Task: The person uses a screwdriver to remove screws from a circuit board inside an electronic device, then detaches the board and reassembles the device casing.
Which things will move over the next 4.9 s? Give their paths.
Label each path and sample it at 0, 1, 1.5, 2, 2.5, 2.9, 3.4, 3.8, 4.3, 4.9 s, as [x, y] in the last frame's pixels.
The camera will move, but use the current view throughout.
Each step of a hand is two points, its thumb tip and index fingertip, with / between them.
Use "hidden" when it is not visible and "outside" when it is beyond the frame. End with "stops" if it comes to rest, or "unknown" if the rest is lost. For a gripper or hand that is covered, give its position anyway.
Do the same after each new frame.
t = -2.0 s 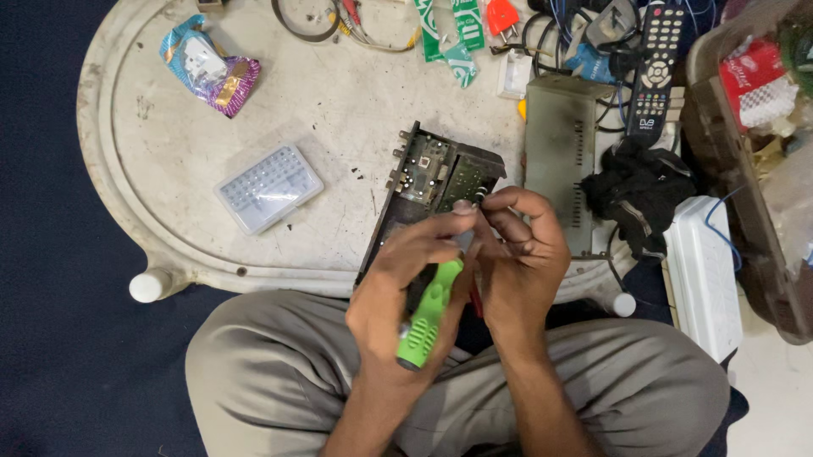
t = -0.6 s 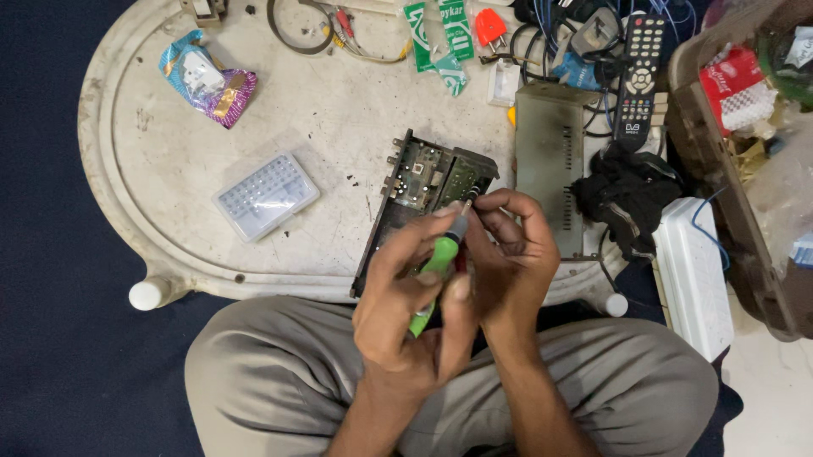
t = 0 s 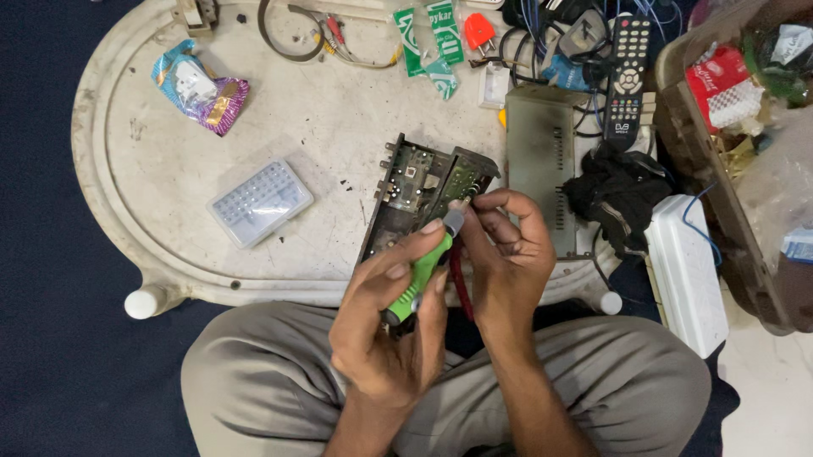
green-handled screwdriver: [428, 263] [443, 254] [445, 261] [410, 277] [405, 285] [403, 293] [398, 301] [410, 295] [394, 292] [349, 230]
left hand: [437, 273]/[401, 265] [447, 274]/[421, 291] [442, 286]/[425, 296] [414, 303]/[364, 301] [410, 296]/[363, 308] [411, 304]/[360, 305] [401, 302]/[358, 321] [422, 295]/[391, 311] [402, 303]/[355, 312] [327, 234]/[270, 214]
right hand: [465, 212]/[481, 200] [457, 214]/[474, 200] [447, 218]/[468, 200] [457, 211]/[474, 199] [460, 207]/[480, 198] [461, 209]/[477, 192] [476, 204]/[493, 169] [479, 200]/[499, 169] [482, 196]/[504, 164] [478, 200]/[498, 170]

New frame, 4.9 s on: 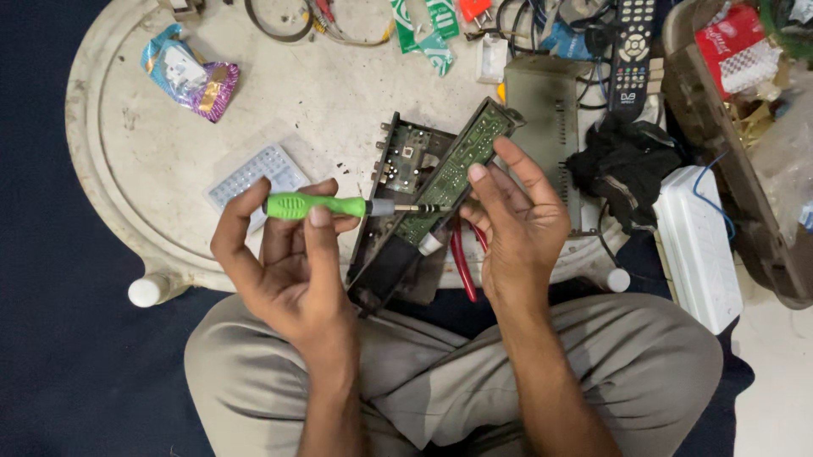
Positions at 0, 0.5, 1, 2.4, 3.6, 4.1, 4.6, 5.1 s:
green-handled screwdriver: [340, 206] [326, 200] [333, 205] [325, 189] [283, 188] [326, 182] [341, 178] [361, 159]
long black panel with green circuit board: [434, 203] [432, 206] [433, 207] [418, 223] [408, 219] [416, 222] [420, 227] [426, 223]
left hand: [318, 210]/[259, 190] [299, 201]/[245, 173] [311, 207]/[255, 184] [337, 198]/[294, 150] [315, 193]/[280, 153] [391, 203]/[309, 147] [399, 210]/[316, 139] [412, 202]/[342, 137]
right hand: [475, 174]/[496, 143] [475, 177]/[492, 144] [470, 178]/[489, 142] [433, 200]/[430, 169] [421, 200]/[419, 180] [426, 202]/[427, 191] [419, 218]/[428, 205] [427, 208]/[436, 194]

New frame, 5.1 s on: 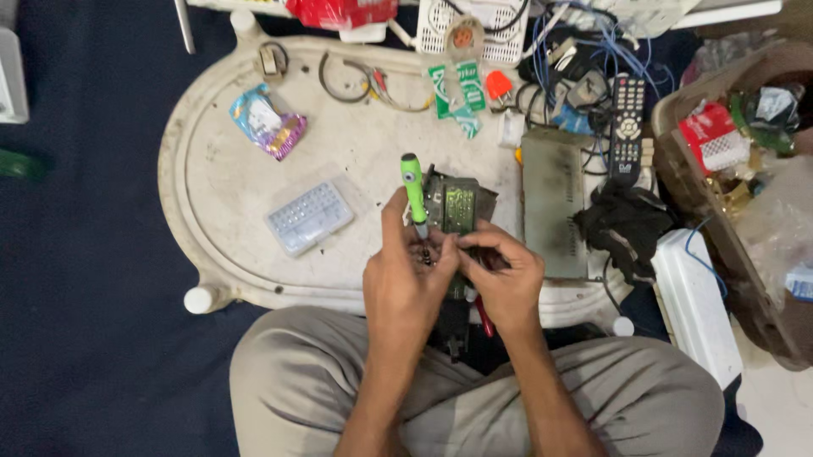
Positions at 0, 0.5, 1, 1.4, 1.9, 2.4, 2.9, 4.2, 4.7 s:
green-handled screwdriver: [415, 203] [397, 190] [362, 212] [360, 213] [364, 217] [358, 221] [351, 221] [340, 256] [344, 306]
long black panel with green circuit board: [457, 264] [461, 260] [456, 256] [454, 256] [455, 258] [450, 261] [454, 257] [483, 215] [491, 215]
left hand: [452, 240]/[403, 186] [442, 226]/[431, 197] [422, 227]/[406, 205] [418, 229]/[403, 207] [432, 239]/[407, 204] [435, 244]/[403, 213] [433, 243]/[399, 212] [421, 249]/[385, 226] [426, 260]/[381, 252]
right hand: [459, 251]/[467, 240] [477, 245]/[477, 235] [470, 248]/[468, 237] [465, 252]/[467, 240] [466, 253]/[468, 240] [458, 255]/[463, 244] [461, 249]/[466, 226] [471, 247]/[534, 177] [469, 245]/[541, 179]

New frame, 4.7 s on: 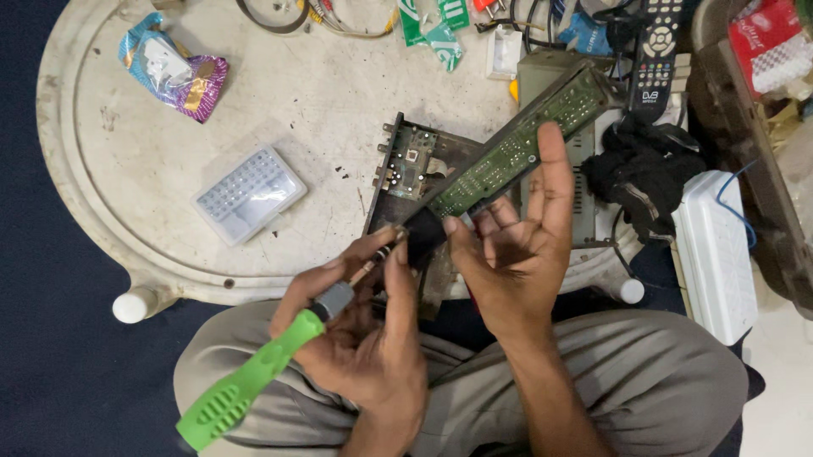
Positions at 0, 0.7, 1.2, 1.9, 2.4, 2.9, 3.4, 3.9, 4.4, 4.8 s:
green-handled screwdriver: [282, 348] [290, 297] [335, 293] [356, 291] [385, 308] [418, 333] [424, 333] [404, 311] [366, 259] [367, 240]
long black panel with green circuit board: [480, 185] [486, 186] [484, 178] [486, 176] [488, 175] [490, 174] [492, 171] [488, 169] [474, 171] [473, 171]
left hand: [394, 261]/[328, 264] [403, 248]/[342, 238] [421, 240]/[371, 235] [425, 239]/[381, 231] [428, 238]/[409, 241] [439, 247]/[427, 242] [443, 256]/[424, 235] [431, 237]/[402, 221] [426, 222]/[378, 189] [409, 212]/[388, 195]
right hand: [453, 226]/[550, 132] [459, 226]/[561, 144] [455, 225]/[554, 141] [448, 226]/[553, 146] [451, 226]/[556, 147] [455, 226]/[561, 144] [452, 222]/[561, 141] [456, 222]/[554, 139] [448, 210]/[536, 129] [445, 210]/[531, 132]

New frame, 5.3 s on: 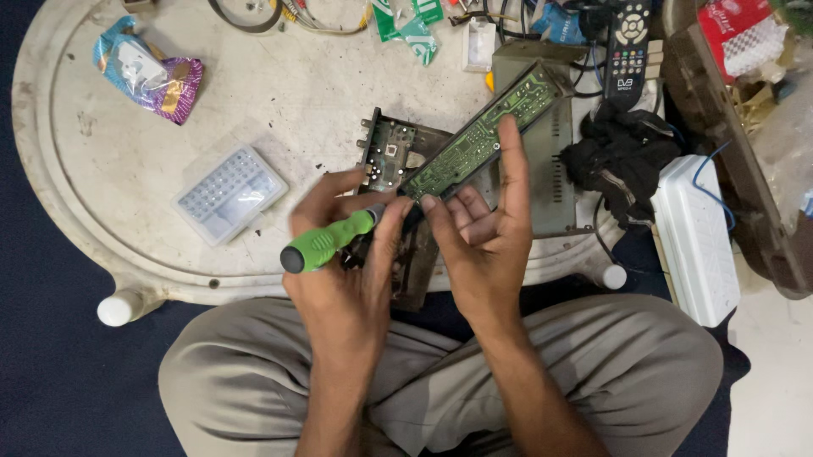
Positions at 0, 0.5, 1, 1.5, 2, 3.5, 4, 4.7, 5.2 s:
green-handled screwdriver: [347, 230] [347, 217] [352, 202] [359, 218] [410, 236] [350, 248] [350, 245] [371, 251] [387, 249]
left hand: [397, 211]/[348, 181] [393, 208]/[361, 191] [393, 218]/[297, 185] [364, 234]/[319, 223] [456, 257]/[407, 250] [338, 272]/[285, 274] [341, 269]/[283, 273] [386, 273]/[327, 281] [405, 280]/[350, 291]
right hand: [429, 203]/[507, 124] [432, 203]/[510, 125] [430, 203]/[507, 125] [431, 203]/[508, 122] [428, 205]/[487, 124] [434, 205]/[500, 119] stops

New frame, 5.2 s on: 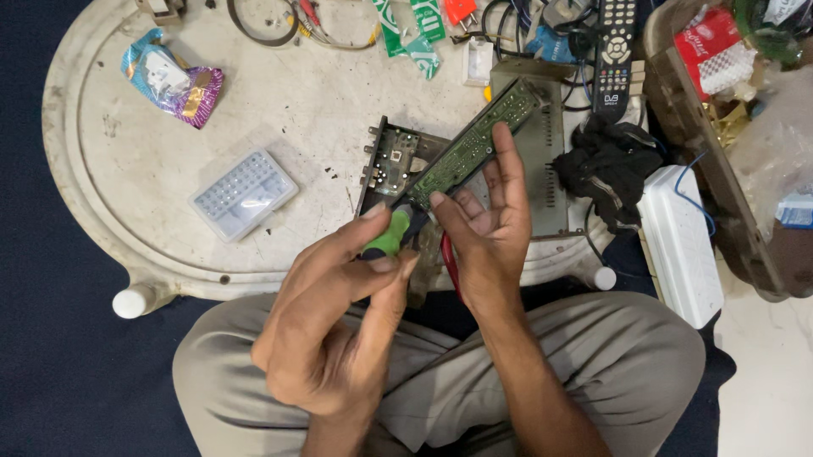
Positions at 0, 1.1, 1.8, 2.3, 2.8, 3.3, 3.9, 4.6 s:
green-handled screwdriver: [395, 228] [395, 228] [398, 231] [402, 222] [392, 224] [397, 231] [386, 243] [404, 233]
long black panel with green circuit board: [448, 171] [455, 166] [456, 167] [450, 169] [454, 168] [460, 162] [471, 162] [492, 159]
left hand: [410, 258]/[363, 263] [412, 259]/[364, 253] [435, 262]/[386, 254] [411, 252]/[389, 238] [402, 252]/[361, 243] [419, 262]/[375, 250] [411, 274]/[361, 282] [410, 257]/[378, 238]
right hand: [433, 204]/[498, 126] [436, 200]/[509, 122] [440, 201]/[511, 126] [432, 204]/[502, 130] [437, 198]/[506, 126] [440, 201]/[516, 130] [447, 200]/[531, 132] [462, 200]/[548, 149]

